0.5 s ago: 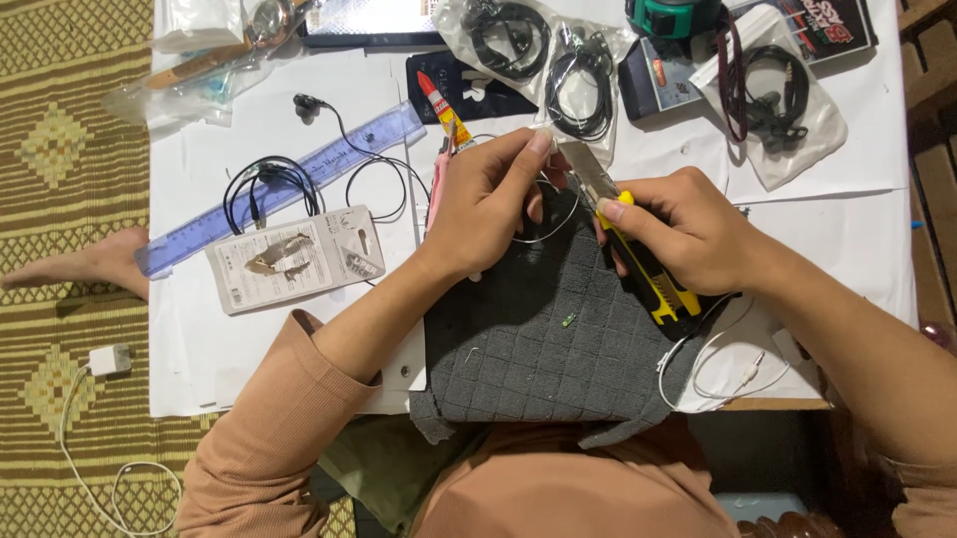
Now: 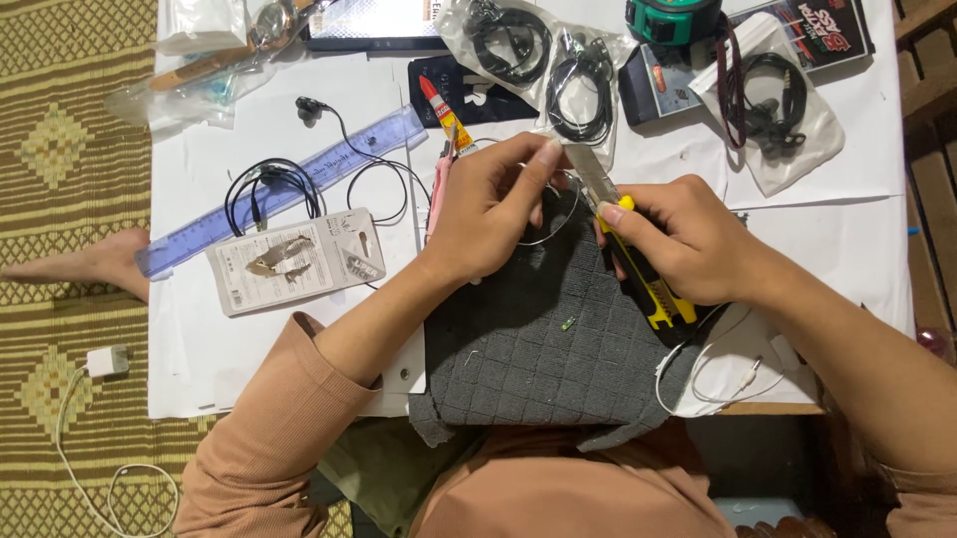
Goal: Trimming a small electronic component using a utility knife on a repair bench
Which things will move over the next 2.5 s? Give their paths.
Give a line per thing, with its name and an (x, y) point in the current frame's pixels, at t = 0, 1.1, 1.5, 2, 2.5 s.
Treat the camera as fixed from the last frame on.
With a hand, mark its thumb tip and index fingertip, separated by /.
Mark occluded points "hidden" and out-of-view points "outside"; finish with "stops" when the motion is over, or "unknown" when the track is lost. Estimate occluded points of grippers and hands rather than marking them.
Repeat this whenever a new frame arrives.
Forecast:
left hand: (548, 148)/(573, 165) (550, 175)/(570, 154) (550, 172)/(562, 149) (539, 147)/(571, 161) (533, 142)/(565, 150)
right hand: (608, 207)/(619, 265) (612, 233)/(624, 259) stops

